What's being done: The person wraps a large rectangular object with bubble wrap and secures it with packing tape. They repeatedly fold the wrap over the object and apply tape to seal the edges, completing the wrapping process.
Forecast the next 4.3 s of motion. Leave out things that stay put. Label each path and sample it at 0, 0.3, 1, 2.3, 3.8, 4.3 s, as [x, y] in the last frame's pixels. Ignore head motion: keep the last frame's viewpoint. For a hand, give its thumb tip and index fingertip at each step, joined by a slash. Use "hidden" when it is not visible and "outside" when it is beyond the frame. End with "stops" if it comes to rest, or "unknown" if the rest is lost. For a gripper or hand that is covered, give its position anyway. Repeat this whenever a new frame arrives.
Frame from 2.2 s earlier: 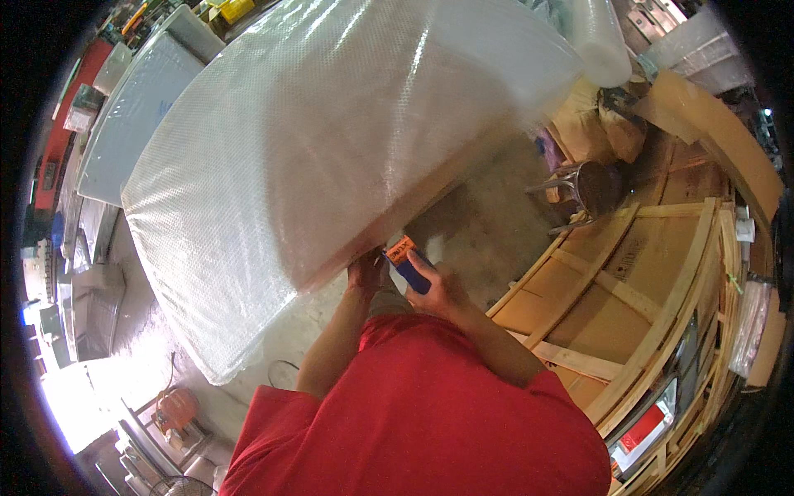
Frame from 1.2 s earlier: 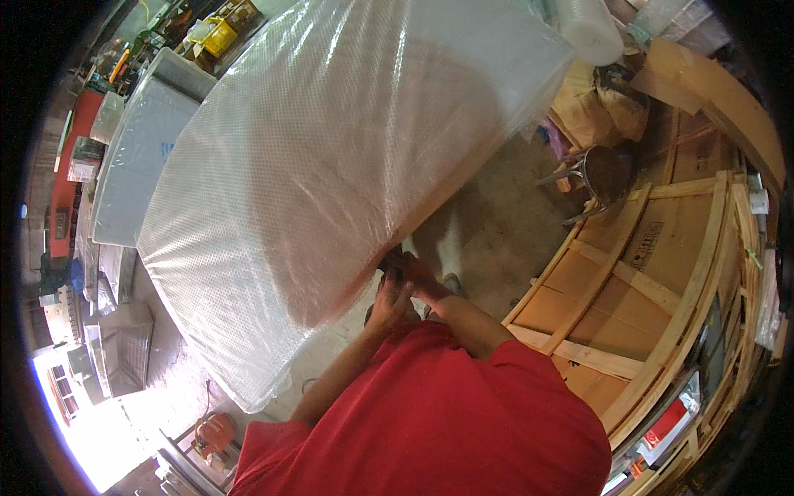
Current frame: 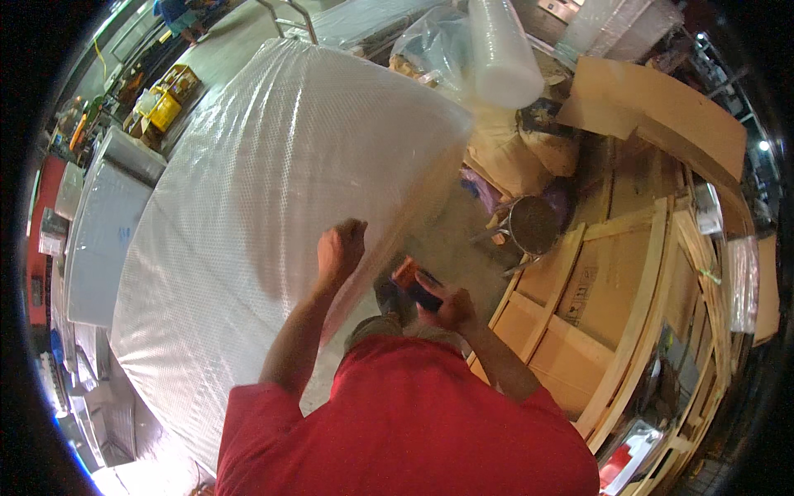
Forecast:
orange and blue tape dispenser: [417, 284] [398, 259] [422, 277] [450, 269] [437, 228] [446, 223]
left hand: [361, 230]/[357, 227] [336, 223]/[322, 217] [382, 277]/[381, 266] [417, 261]/[428, 262] [437, 221]/[420, 218] [458, 215]/[443, 212]
right hand: [417, 306]/[416, 271] [407, 281]/[398, 247] [433, 303]/[425, 276] [456, 288]/[448, 258] [446, 241]/[438, 221] [434, 233]/[432, 224]

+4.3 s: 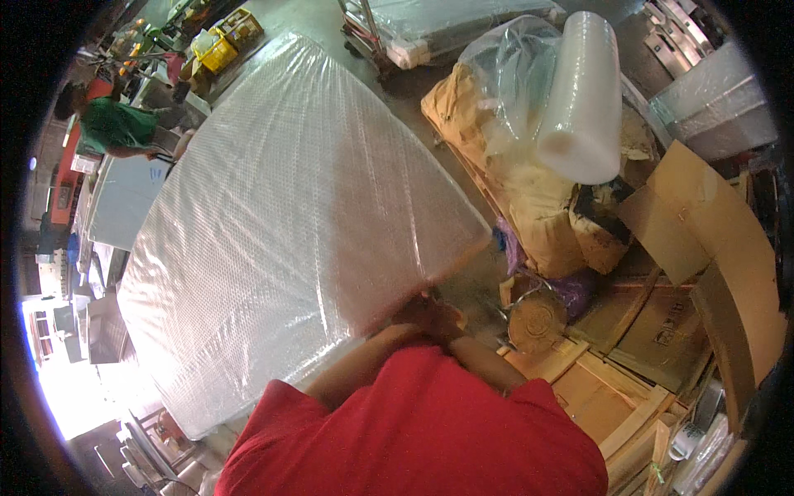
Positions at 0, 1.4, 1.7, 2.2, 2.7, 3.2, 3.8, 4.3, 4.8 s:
orange and blue tape dispenser: [434, 304] [393, 384] [322, 404] [263, 445] [231, 433] [227, 452] [222, 454] [230, 436] [238, 443]
left hand: [445, 309]/[434, 294] [329, 394]/[331, 390] [316, 423]/[324, 420] [251, 430]/[263, 420] [233, 412]/[239, 409] [216, 434]/[228, 434] [212, 438]/[217, 435] [200, 421]/[196, 415] [234, 411]/[243, 405]
right hand: [417, 312]/[421, 299] [397, 398]/[389, 371] [336, 412]/[314, 398] [274, 449]/[254, 441] [243, 439]/[223, 430] [234, 458]/[220, 448] [229, 458]/[218, 454] [234, 443]/[228, 432] [242, 452]/[237, 441]

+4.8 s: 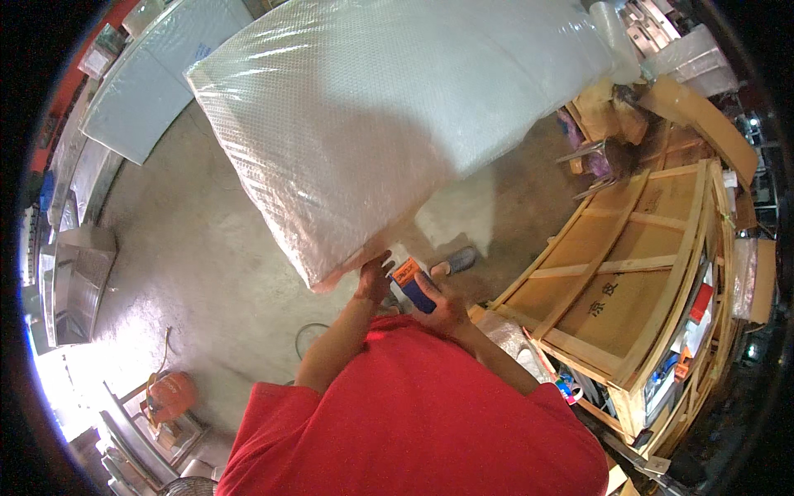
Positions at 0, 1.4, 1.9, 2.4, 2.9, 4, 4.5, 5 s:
orange and blue tape dispenser: [414, 285] [404, 259] [522, 203] [576, 153] [609, 111] [570, 107] [592, 130] [593, 123]
left hand: [377, 249]/[383, 247] [374, 243]/[362, 248] [489, 174]/[484, 193] [553, 127]/[550, 145] [593, 94]/[587, 99] [567, 112]/[555, 107] [564, 127]/[558, 120] [574, 118]/[563, 112]
right hand: [417, 307]/[419, 275] [371, 272]/[370, 261] [518, 226]/[525, 189] [571, 176]/[581, 145] [607, 127]/[612, 104] [576, 119]/[567, 103] [598, 138]/[589, 126] [599, 134]/[589, 118]

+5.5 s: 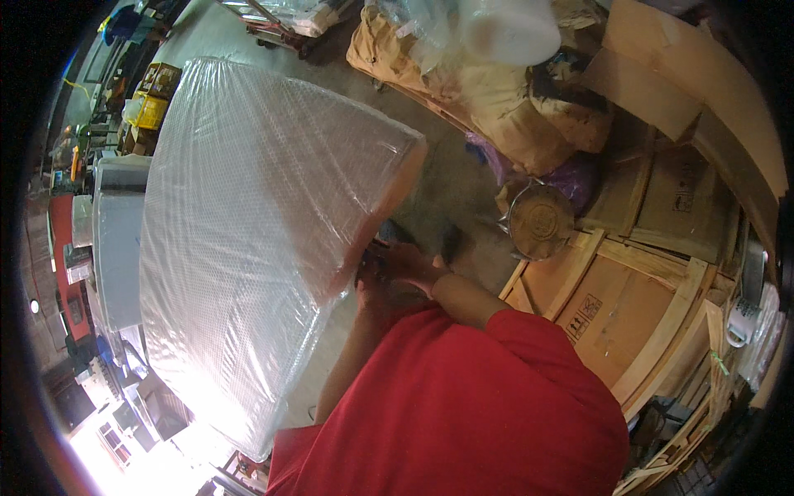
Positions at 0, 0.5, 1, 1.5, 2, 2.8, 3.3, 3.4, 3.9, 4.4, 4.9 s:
orange and blue tape dispenser: [376, 258] [416, 251] [457, 243] [471, 173] [460, 181] [398, 241] [353, 310] [351, 307] [319, 355] [300, 388] [297, 407]
left hand: [376, 264]/[376, 255] [376, 262]/[375, 248] [432, 210]/[434, 219] [464, 134]/[450, 154] [374, 117]/[360, 118] [345, 249]/[335, 203] [340, 252]/[331, 204] [331, 270]/[320, 224] [328, 293]/[320, 251] [305, 318]/[299, 295] [292, 364]/[285, 351]
right hand: [379, 271]/[366, 246] [419, 275]/[416, 248] [455, 269]/[463, 228] [465, 204]/[482, 159] [469, 171]/[453, 162] [411, 239]/[399, 225] [352, 309]/[347, 292] [353, 306]/[348, 292] [322, 353]/[318, 341] [302, 390]/[295, 368] [299, 407]/[290, 390]

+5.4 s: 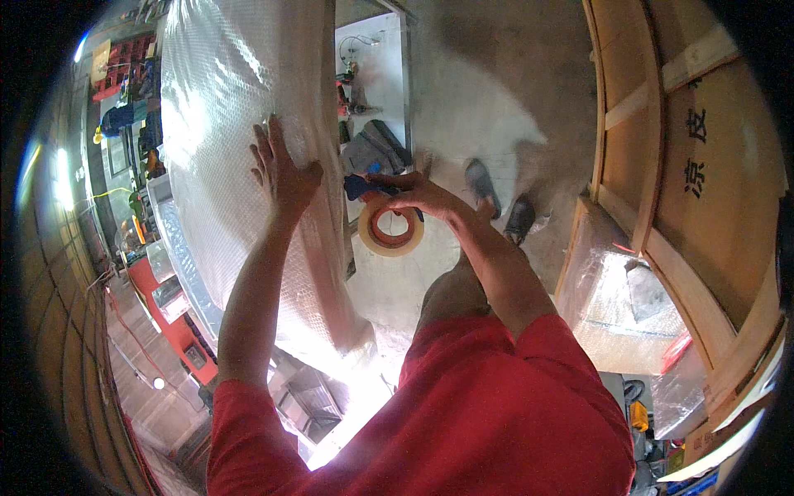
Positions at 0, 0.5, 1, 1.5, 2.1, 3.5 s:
orange and blue tape dispenser: [386, 211] [362, 239] [374, 294] [383, 332] [390, 378] [307, 373]
left hand: [311, 162]/[271, 118] [309, 156]/[267, 113] [314, 142]/[269, 99] [332, 258]/[304, 232] [371, 375]/[374, 363] [244, 475]/[240, 477]
right hand: [391, 207]/[371, 178] [358, 239]/[343, 211] [372, 295]/[355, 274] [381, 328]/[365, 304] [390, 381]/[383, 362] [317, 380]/[301, 367]

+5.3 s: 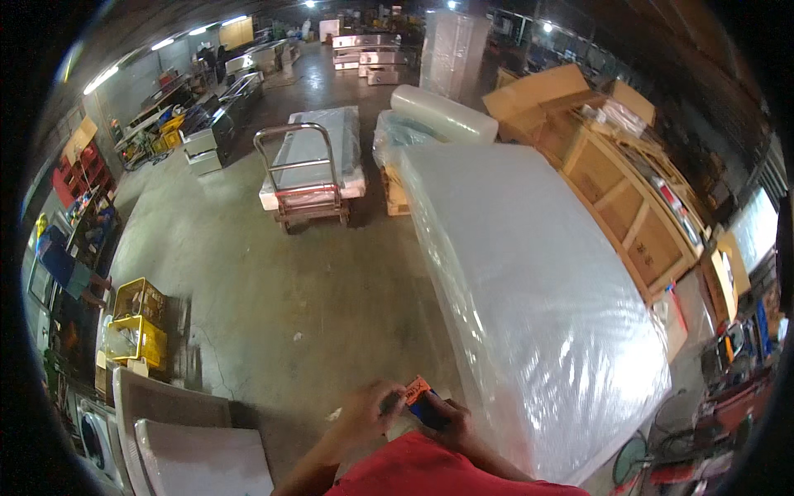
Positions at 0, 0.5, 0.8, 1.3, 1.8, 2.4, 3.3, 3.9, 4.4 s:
orange and blue tape dispenser: [426, 404] [384, 219] [407, 170] [455, 162] stops
large bubble wrap sheet: [540, 285] [540, 285] [540, 285] [540, 285] [540, 285] [474, 175] [487, 200] [494, 210] [491, 203]
left hand: [400, 405]/[399, 392] [326, 257]/[324, 252] [351, 207]/[353, 209] [411, 159]/[411, 167] [389, 195]/[383, 207] [391, 178]/[394, 177] [392, 186]/[395, 192] [397, 203]/[395, 207] [398, 187]/[400, 193]
right hand: [417, 430]/[426, 393] [380, 228]/[397, 206] [408, 171]/[420, 161] [443, 170]/[444, 156] [408, 186]/[425, 185] [402, 172]/[399, 174] [393, 184]/[397, 188] [397, 187]/[400, 195] [387, 181]/[391, 190]

